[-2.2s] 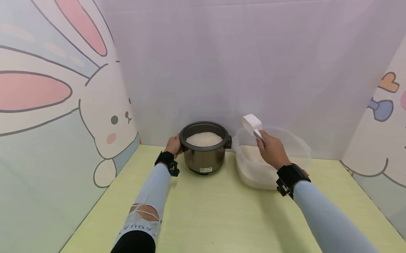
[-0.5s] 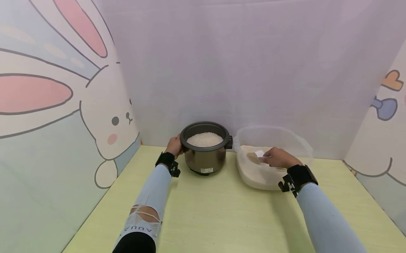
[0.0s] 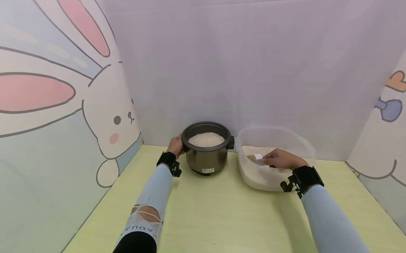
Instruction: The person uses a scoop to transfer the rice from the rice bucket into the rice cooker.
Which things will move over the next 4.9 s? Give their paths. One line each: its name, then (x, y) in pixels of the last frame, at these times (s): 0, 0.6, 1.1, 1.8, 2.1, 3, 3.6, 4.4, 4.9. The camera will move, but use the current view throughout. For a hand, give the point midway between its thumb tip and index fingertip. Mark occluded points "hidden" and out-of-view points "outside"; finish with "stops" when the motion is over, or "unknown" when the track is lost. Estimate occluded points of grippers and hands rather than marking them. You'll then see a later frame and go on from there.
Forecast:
white plastic rice scoop: (256, 158) (256, 160) (256, 158) (256, 149) (256, 144) (262, 125) (247, 117) (232, 117) (229, 117)
right hand: (264, 161) (265, 160) (268, 158) (271, 150) (274, 145) (278, 129) (261, 123) (238, 125) (235, 126)

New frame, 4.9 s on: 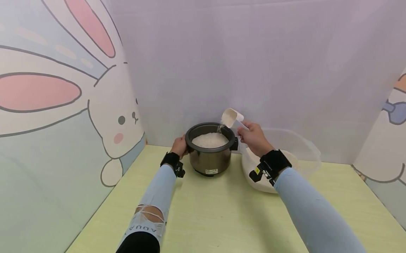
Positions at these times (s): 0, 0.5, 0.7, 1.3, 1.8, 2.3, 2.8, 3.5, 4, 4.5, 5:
white plastic rice scoop: (233, 118) (227, 122) (226, 123) (219, 130) (215, 135) (212, 134) (212, 131) (222, 131) (222, 132) (234, 125) (262, 126)
right hand: (240, 127) (234, 127) (232, 129) (228, 135) (224, 140) (221, 140) (221, 139) (231, 140) (232, 144) (246, 139) (271, 140)

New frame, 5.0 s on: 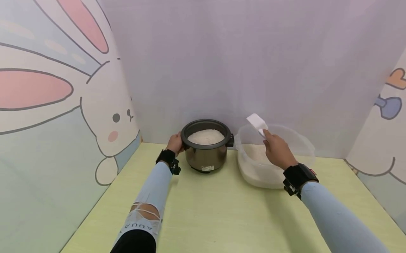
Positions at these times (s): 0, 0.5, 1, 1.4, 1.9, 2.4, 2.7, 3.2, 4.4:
white plastic rice scoop: (258, 123) (267, 141) (275, 149) (270, 155) (262, 157) (259, 158) (258, 159) (259, 157) (258, 141)
right hand: (267, 137) (274, 148) (281, 157) (280, 157) (275, 159) (272, 161) (267, 159) (270, 155) (281, 144)

